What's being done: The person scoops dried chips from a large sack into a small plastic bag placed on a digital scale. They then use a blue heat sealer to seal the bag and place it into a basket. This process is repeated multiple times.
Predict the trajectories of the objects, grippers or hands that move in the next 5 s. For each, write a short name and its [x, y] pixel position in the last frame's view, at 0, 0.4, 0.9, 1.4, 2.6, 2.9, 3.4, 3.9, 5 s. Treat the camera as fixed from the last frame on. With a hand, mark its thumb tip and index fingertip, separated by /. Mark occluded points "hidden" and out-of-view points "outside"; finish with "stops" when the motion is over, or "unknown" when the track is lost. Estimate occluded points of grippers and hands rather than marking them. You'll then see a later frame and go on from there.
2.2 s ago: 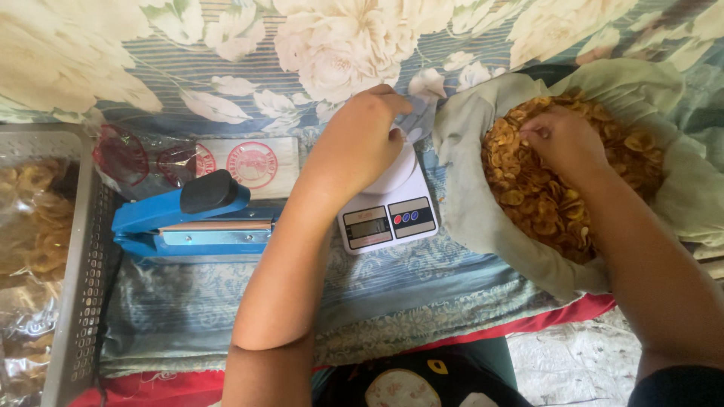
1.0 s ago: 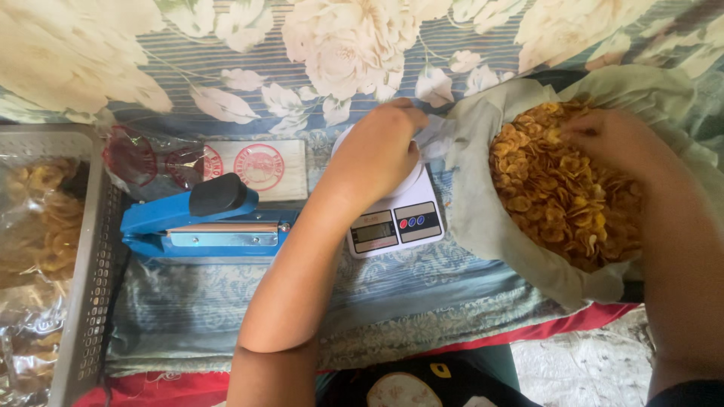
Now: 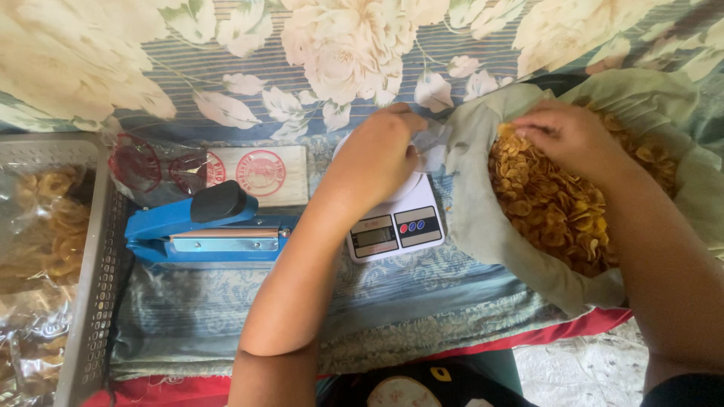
left hand: [412, 154]/[425, 127] [414, 153]/[430, 125] [402, 145]/[416, 121] [406, 148]/[420, 125] [400, 146]/[417, 124] [395, 137]/[411, 117] [400, 143]/[415, 120] [402, 147]/[417, 124] [400, 141]/[418, 122]
right hand: [517, 136]/[509, 128] [482, 125]/[460, 103] [577, 176]/[574, 160] [564, 174]/[563, 166] [497, 117]/[485, 100] [557, 183]/[559, 177] [563, 176]/[561, 175] [562, 149]/[570, 147] [551, 163]/[553, 151]

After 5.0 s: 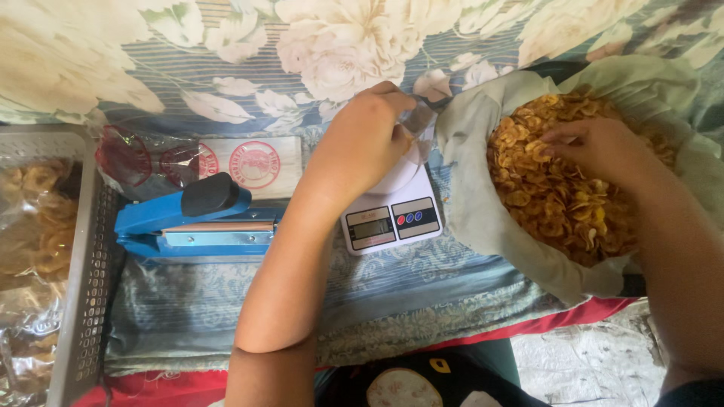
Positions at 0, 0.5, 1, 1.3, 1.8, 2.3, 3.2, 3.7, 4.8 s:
dried banana chip: [541, 148] [438, 121] hidden hidden hidden hidden hidden hidden hidden
right hand: [548, 152]/[550, 141] [462, 124]/[455, 110] [576, 166]/[569, 152] [554, 130]/[555, 120] [509, 109]/[511, 96] [533, 144]/[529, 136] [538, 141]/[539, 136] [458, 120]/[446, 97] [490, 108]/[479, 97]

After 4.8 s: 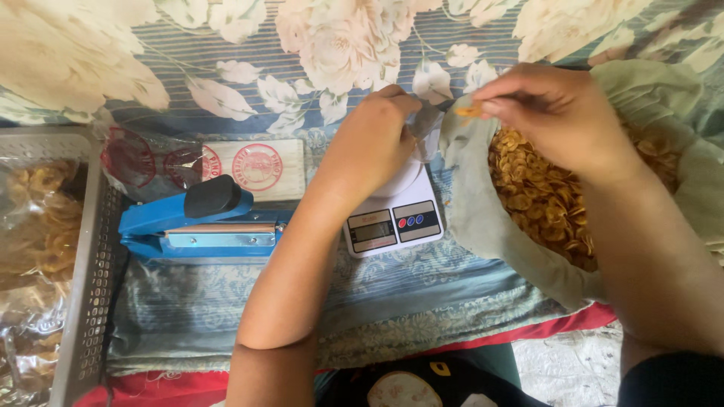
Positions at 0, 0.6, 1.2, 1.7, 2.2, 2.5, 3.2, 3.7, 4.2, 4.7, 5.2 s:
dried banana chip: hidden hidden hidden hidden hidden hidden hidden [527, 157] [436, 119] hidden hidden
left hand: [400, 132]/[419, 109] [390, 125]/[406, 100] [398, 130]/[416, 109] [405, 130]/[422, 109] [407, 131]/[424, 107] [407, 133]/[424, 110] [409, 133]/[427, 114] [404, 131]/[425, 114] [416, 142]/[424, 115] [401, 126]/[419, 104] [404, 131]/[421, 110]
right hand: [491, 110]/[480, 99] [524, 156]/[523, 145] [540, 127]/[532, 114] [535, 157]/[545, 112] [561, 176]/[565, 145] [572, 143]/[568, 130] [543, 161]/[535, 146] [528, 167]/[532, 156] [452, 125]/[449, 101] [545, 149]/[555, 131] [464, 119]/[452, 98]

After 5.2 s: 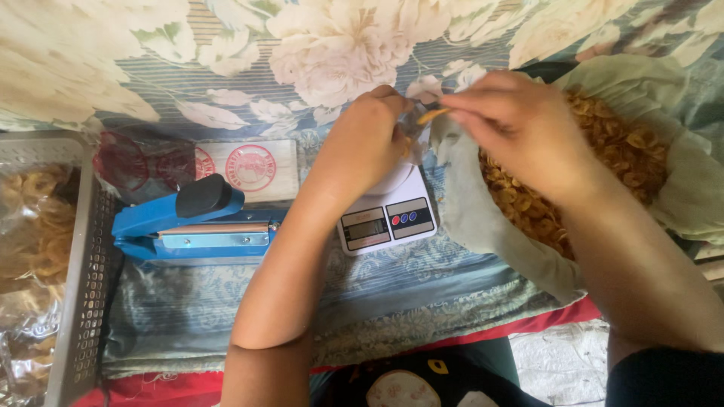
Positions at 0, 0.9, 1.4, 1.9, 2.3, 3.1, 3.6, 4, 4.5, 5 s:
dried banana chip: hidden hidden hidden [530, 130] [466, 103] hidden hidden hidden hidden hidden
dried banana chip: hidden hidden hidden hidden hidden hidden hidden hidden [526, 137] [499, 95]
right hand: [455, 119]/[443, 99] [514, 114]/[507, 97] [512, 117]/[516, 108] [538, 124]/[540, 120] [479, 102]/[478, 90] [502, 113]/[508, 101] [504, 101]/[509, 92] [525, 118]/[532, 113] [532, 131]/[522, 123] [512, 93]/[511, 83]

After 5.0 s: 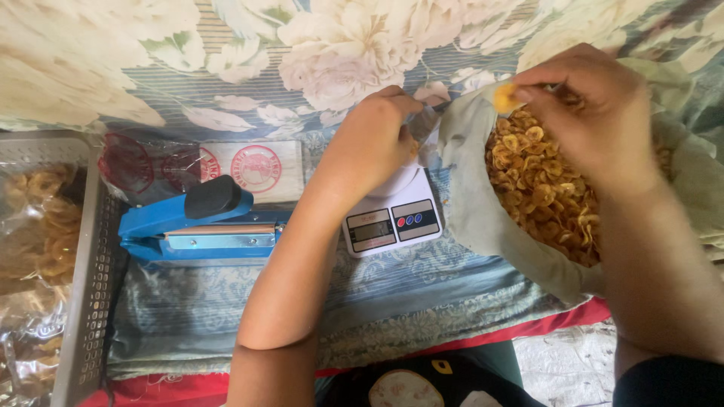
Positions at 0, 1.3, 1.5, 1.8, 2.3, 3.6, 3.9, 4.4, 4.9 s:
right hand: [519, 95]/[518, 86] [494, 106]/[486, 91] [507, 154]/[507, 139] [514, 151]/[513, 145] [465, 119]/[454, 98] [513, 126]/[505, 115] [555, 204]/[555, 194] [502, 118]/[489, 102] [559, 161]/[547, 152]

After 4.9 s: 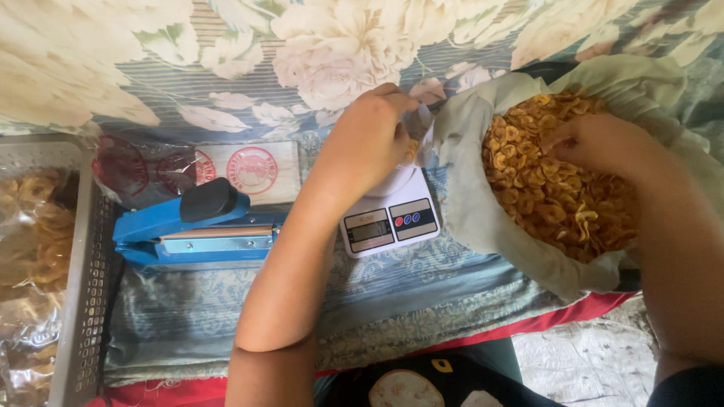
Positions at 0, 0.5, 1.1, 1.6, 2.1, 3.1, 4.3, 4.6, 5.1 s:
small clear plastic bag: [414, 137] [417, 139] [416, 139] [411, 136] [406, 140] [405, 131] [375, 161] stops
left hand: [399, 130]/[417, 107] [400, 132]/[420, 113] [409, 143]/[420, 114] [395, 131]/[413, 108] [392, 135]/[405, 114] [387, 120]/[400, 105] [365, 128]/[378, 116] [369, 134]/[377, 130] [371, 144]/[382, 132]
right hand: [554, 156]/[542, 148] [535, 125]/[530, 113] [468, 120]/[450, 94] [525, 129]/[526, 123] [436, 128]/[408, 113] [438, 132]/[441, 123] [438, 223]/[429, 203] [457, 210]/[456, 194] [447, 211]/[430, 196]

